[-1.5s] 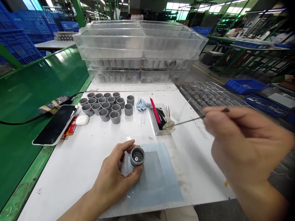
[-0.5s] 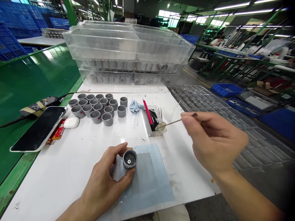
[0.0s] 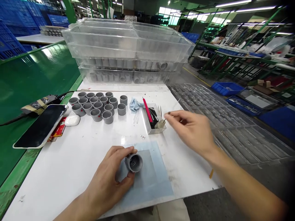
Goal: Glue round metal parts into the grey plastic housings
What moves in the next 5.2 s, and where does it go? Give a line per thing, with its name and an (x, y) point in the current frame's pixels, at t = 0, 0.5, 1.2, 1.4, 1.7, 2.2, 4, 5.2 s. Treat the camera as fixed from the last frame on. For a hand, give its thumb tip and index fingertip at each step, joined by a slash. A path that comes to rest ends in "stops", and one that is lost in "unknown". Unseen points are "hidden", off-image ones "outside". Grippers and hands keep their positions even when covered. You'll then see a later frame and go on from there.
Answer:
grey plastic housing with metal insert: (134, 163) (135, 162) (135, 163) (134, 162) (134, 163) (118, 156) hidden hidden
grey plastic housing: (107, 117) (107, 117) (107, 117) (107, 117) (107, 117) (107, 117) (107, 117) (117, 153)
thin metal applicator rod: (165, 118) (144, 154) (158, 144) (178, 116) (173, 115) (164, 117) stops
translucent white glue bottle: (170, 111) (170, 111) (170, 111) (170, 111) (170, 111) (170, 111) (170, 111) (175, 122)
left hand: (127, 168)/(134, 148) (127, 168)/(135, 148) (127, 167)/(136, 148) (126, 167)/(135, 149) (127, 168)/(135, 149) (116, 161)/(122, 140) (63, 142)/(67, 138) (120, 160)/(115, 144)
right hand: (168, 115)/(168, 116) (147, 151)/(146, 154) (164, 138)/(164, 138) (185, 114)/(186, 114) (178, 110)/(178, 113) (167, 129)/(166, 126) (142, 149)/(137, 148) (162, 122)/(166, 102)

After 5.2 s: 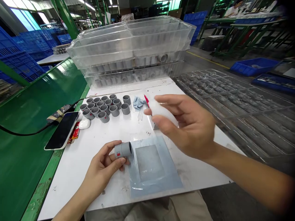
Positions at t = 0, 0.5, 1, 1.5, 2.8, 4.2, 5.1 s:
grey plastic housing: (123, 150) (123, 153) (123, 155) (123, 158) (123, 158) (123, 155) (123, 155)
translucent white glue bottle: (162, 114) (162, 130) (156, 136) (152, 138) (151, 134) stops
left hand: (125, 155)/(121, 141) (120, 150)/(124, 144) (120, 152)/(123, 147) (121, 153)/(125, 149) (121, 152)/(126, 149) (123, 155)/(125, 148) (124, 156)/(124, 146)
right hand: (153, 116)/(155, 96) (156, 130)/(147, 140) (146, 141)/(143, 146) (141, 141)/(146, 152) (141, 134)/(146, 148) (143, 135)/(140, 143) (140, 134)/(149, 148)

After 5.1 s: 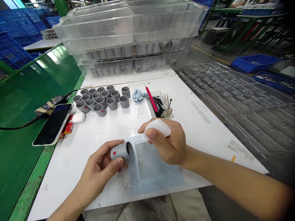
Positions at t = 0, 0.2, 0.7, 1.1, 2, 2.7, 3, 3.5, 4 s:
left hand: (123, 154)/(123, 142) (124, 154)/(122, 142) (126, 159)/(124, 145) (125, 156)/(121, 152) (124, 160)/(120, 156) (125, 162)/(122, 149) (125, 161)/(122, 148) (124, 160)/(120, 151) (125, 160)/(121, 148)
right hand: (145, 130)/(153, 146) (145, 130)/(151, 146) (146, 127)/(146, 143) (148, 128)/(152, 145) (147, 128)/(159, 146) (145, 124)/(142, 142) (150, 118)/(143, 136) (141, 128)/(139, 144) (143, 124)/(140, 138)

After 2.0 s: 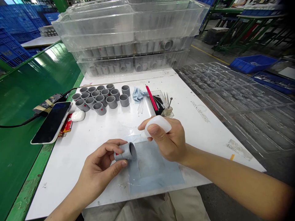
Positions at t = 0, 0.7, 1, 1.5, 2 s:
translucent white glue bottle: (157, 126) (154, 128) (157, 124) (151, 131) (152, 126)
left hand: (124, 158)/(120, 155) (125, 160)/(122, 148) (125, 159)/(122, 147) (123, 158)/(120, 150) (125, 158)/(121, 147)
right hand: (148, 126)/(160, 145) (146, 122)/(143, 140) (151, 116)/(143, 135) (142, 126)/(140, 143) (143, 122)/(140, 136)

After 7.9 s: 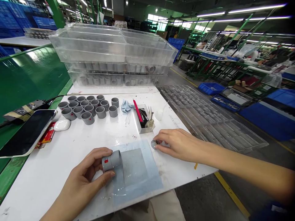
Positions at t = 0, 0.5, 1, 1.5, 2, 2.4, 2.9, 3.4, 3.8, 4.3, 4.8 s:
grey plastic housing: (112, 161) (109, 157) (106, 156) (106, 157) (106, 158) (107, 158) (109, 156) (120, 155) (124, 155) stops
thin metal applicator rod: (152, 117) (152, 117) (152, 117) (152, 117) (152, 117) (152, 117) (152, 117) (152, 117) (152, 117) (157, 113) (167, 110)
round metal part: (154, 144) (128, 149) (118, 152) (117, 154) (117, 155) (117, 155) (120, 152) (121, 157) (124, 156) stops
left hand: (111, 168)/(111, 155) (108, 160)/(106, 149) (107, 161)/(106, 150) (109, 163)/(106, 152) (109, 163)/(107, 152) (109, 164)/(106, 152) (109, 164)/(106, 151) (122, 160)/(119, 143) (124, 161)/(124, 144) (121, 161)/(122, 142) (122, 160)/(121, 141)
right hand: (157, 145)/(154, 142) (133, 153)/(132, 145) (122, 156)/(120, 148) (121, 158)/(119, 149) (121, 160)/(118, 151) (121, 160)/(118, 151) (122, 153)/(122, 150) (131, 164)/(122, 159) (158, 119)/(158, 115) (162, 111)/(161, 113) (174, 107)/(174, 107)

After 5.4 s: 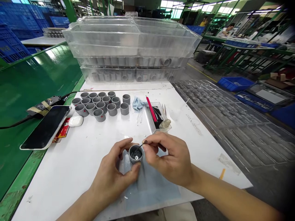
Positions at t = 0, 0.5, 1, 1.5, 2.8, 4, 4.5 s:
grey plastic housing: (136, 154) (136, 154) (137, 155) (142, 165) (143, 165) hidden hidden
thin metal applicator rod: (141, 146) (157, 142) (175, 115) (199, 127) (188, 116) hidden hidden
round metal part: (136, 157) (136, 157) (137, 157) (142, 166) (143, 165) hidden hidden
left hand: (133, 163)/(132, 141) (133, 162)/(133, 140) (135, 162)/(133, 142) (137, 170)/(142, 149) (136, 169)/(142, 150) unknown
right hand: (147, 145)/(146, 147) (167, 137)/(165, 137) (181, 114)/(180, 115) (210, 119)/(210, 116) (201, 111)/(202, 111) (181, 112)/(178, 111) (189, 109)/(186, 106)

